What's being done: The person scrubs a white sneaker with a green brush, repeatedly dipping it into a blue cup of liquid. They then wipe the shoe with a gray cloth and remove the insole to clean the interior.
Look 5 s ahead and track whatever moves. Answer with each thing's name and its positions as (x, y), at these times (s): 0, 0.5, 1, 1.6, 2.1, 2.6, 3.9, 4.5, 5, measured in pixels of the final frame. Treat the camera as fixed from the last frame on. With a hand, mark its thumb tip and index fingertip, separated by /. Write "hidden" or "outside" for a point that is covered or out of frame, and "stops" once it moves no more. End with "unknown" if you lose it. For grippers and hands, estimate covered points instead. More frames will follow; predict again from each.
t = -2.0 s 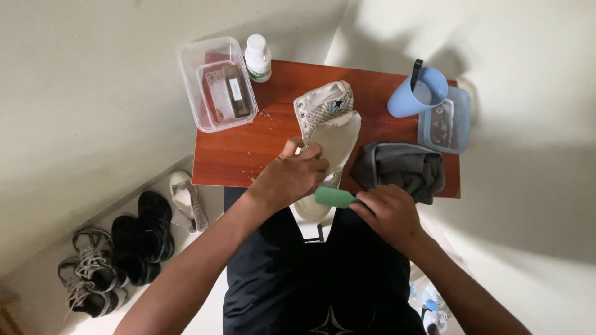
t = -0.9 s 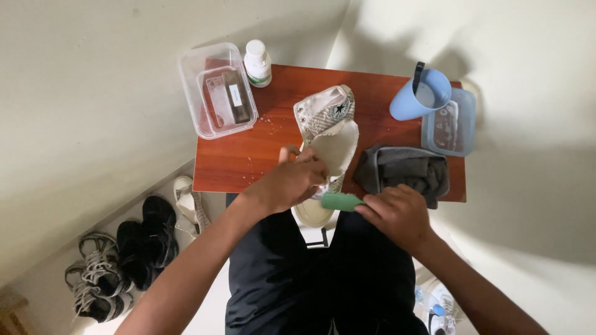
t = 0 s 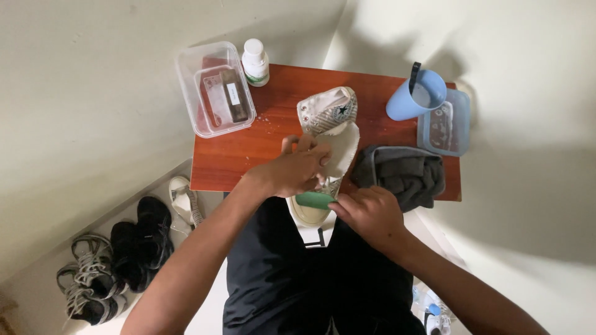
green brush: (327, 202) (343, 206) (351, 207) (326, 202) (320, 200) (320, 200) (320, 198) (351, 217) (344, 207)
left hand: (317, 181)/(317, 186) (313, 182)/(315, 184) (317, 184)/(315, 185) (317, 185)/(316, 183) (313, 183)/(314, 182) (310, 182)/(298, 188) (322, 186)/(322, 165) (312, 190)/(319, 175) (320, 208)/(292, 173)
right hand: (332, 204)/(345, 206) (350, 207)/(368, 214) (356, 211)/(370, 211) (331, 206)/(341, 205) (327, 204)/(334, 198) (325, 200)/(342, 216) (324, 203)/(334, 202) (362, 217)/(368, 233) (349, 210)/(364, 219)

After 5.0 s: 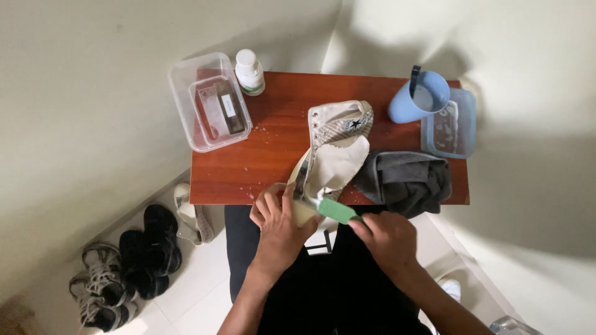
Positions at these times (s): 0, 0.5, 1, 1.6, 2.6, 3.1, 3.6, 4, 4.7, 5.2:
white high-top sneaker: (332, 166) (332, 165) (334, 162) (334, 164) (336, 155) (330, 164) (330, 164) (330, 164) (330, 164) (330, 155)
green brush: (347, 216) (333, 213) (333, 176) (339, 180) (444, 158) (467, 141) stops
gray cloth: (404, 182) (404, 182) (404, 182) (404, 182) (404, 182) (440, 183) (439, 184) (428, 178) (431, 212) (307, 191)
left hand: (322, 218)/(292, 183) (326, 226)/(289, 189) (312, 182)/(306, 176) (308, 180)/(307, 179) (358, 178)/(354, 161) (425, 166)/(428, 151) (422, 165)/(422, 167) (451, 208)/(458, 204) (486, 271)/(486, 264) (292, 227)/(277, 200)
right hand: (353, 220)/(368, 228) (335, 223)/(349, 219) (335, 180)/(349, 187) (340, 184)/(360, 190) (448, 176)/(449, 168) (459, 149)/(465, 138) (456, 161)/(475, 147) (417, 216)/(442, 184) (383, 224)/(400, 204) (305, 244)/(303, 199)

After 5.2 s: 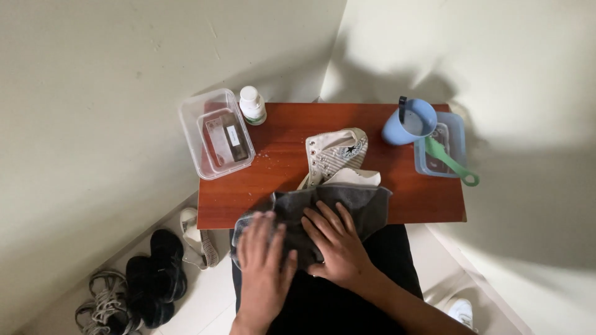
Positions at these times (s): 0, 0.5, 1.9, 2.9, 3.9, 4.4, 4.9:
white high-top sneaker: (329, 181) (330, 180) (340, 176) (345, 171) (343, 163) (339, 189) (339, 189)
gray cloth: (307, 216) (309, 226) (312, 215) (316, 218) (314, 212) (336, 220) (413, 228)
left hand: (294, 252)/(279, 225) (313, 269)/(308, 223) (321, 245)/(309, 208) (316, 200)/(310, 189) (315, 203)/(307, 185) (350, 240)/(352, 221) (389, 279)/(399, 261)
right hand: (307, 268)/(304, 223) (315, 268)/(311, 226) (311, 247)/(319, 220) (352, 208)/(367, 184) (334, 195)/(329, 182) (327, 272)/(357, 197) (362, 227)/(389, 205)

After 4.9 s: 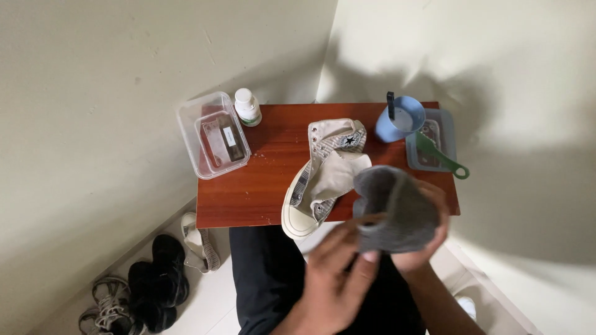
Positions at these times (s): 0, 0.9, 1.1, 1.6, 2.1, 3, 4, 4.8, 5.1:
gray cloth: (396, 209) (335, 214) (336, 213) (388, 213) (350, 226) (356, 200) (388, 191) stops
left hand: (369, 251)/(379, 236) (317, 246)/(284, 213) (322, 247)/(305, 219) (308, 235)/(296, 217) (312, 234)/(285, 204) (323, 233)/(290, 199) (283, 216)/(282, 206) (272, 213)/(257, 205) (280, 246)/(273, 228)
right hand: (349, 213)/(373, 189) (332, 241)/(323, 222) (332, 240)/(322, 232) (369, 225)/(364, 214) (343, 253)/(331, 232) (365, 194)/(355, 183) (343, 159)/(321, 129) (375, 172)/(371, 169) (367, 162)/(364, 156)

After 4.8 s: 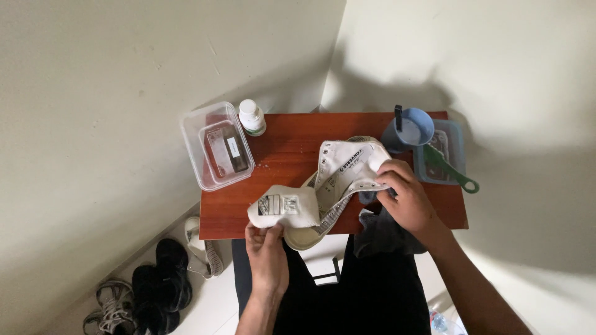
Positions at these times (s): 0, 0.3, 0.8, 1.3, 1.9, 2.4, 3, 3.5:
white high-top sneaker: (331, 191) (327, 190) (328, 193) (327, 190) (320, 186) (319, 167) (322, 162) (333, 157)
gray cloth: (384, 230) (384, 230) (384, 230) (384, 230) (384, 230) (384, 230) (384, 230) (481, 178)
left hand: (277, 225)/(262, 216) (284, 260)/(278, 240) (302, 279)/(286, 269) (305, 235)/(293, 236) (305, 245)/(298, 254) (307, 222)/(302, 232) (309, 236)/(307, 231) (411, 209)/(409, 195)
right hand: (383, 186)/(379, 183) (375, 175)/(372, 169) (352, 182)/(367, 153) (333, 206)/(339, 179) (333, 180)/(341, 153) (335, 169)/(344, 150) (351, 211)/(349, 190) (451, 172)/(453, 159)

